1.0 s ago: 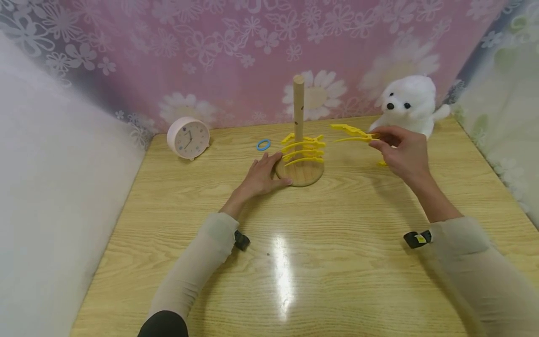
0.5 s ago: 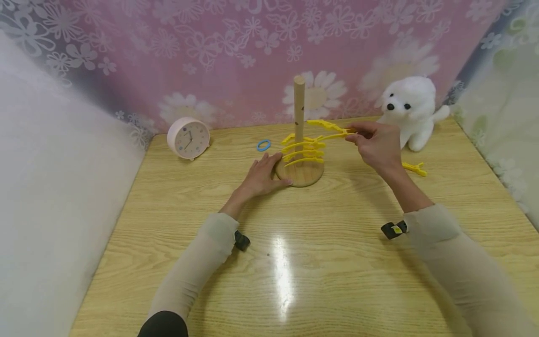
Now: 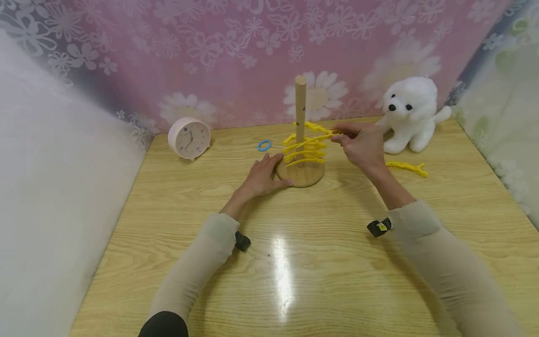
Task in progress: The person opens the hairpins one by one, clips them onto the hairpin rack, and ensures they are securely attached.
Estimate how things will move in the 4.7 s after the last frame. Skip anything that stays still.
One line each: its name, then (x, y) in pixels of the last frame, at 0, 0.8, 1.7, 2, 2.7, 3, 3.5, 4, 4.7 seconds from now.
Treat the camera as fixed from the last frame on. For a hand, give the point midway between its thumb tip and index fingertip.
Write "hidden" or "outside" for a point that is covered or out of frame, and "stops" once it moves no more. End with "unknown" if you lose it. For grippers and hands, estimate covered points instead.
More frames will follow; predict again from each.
yellow hair clip: (317, 131) (308, 132) stops
right hand: (338, 131) (327, 130) (322, 133) (321, 134) (322, 132) (322, 132) (329, 130) (355, 136) (393, 155)

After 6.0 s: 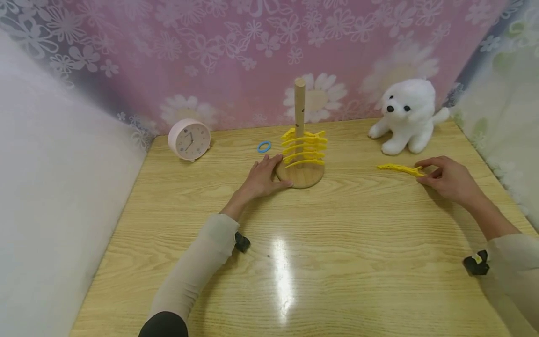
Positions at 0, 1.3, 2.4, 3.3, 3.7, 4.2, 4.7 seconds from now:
yellow hair clip: (402, 168) (376, 143) (336, 124) (309, 128) stops
right hand: (419, 172) (397, 147) (361, 124) (332, 123) (331, 124) (327, 125) (325, 126)

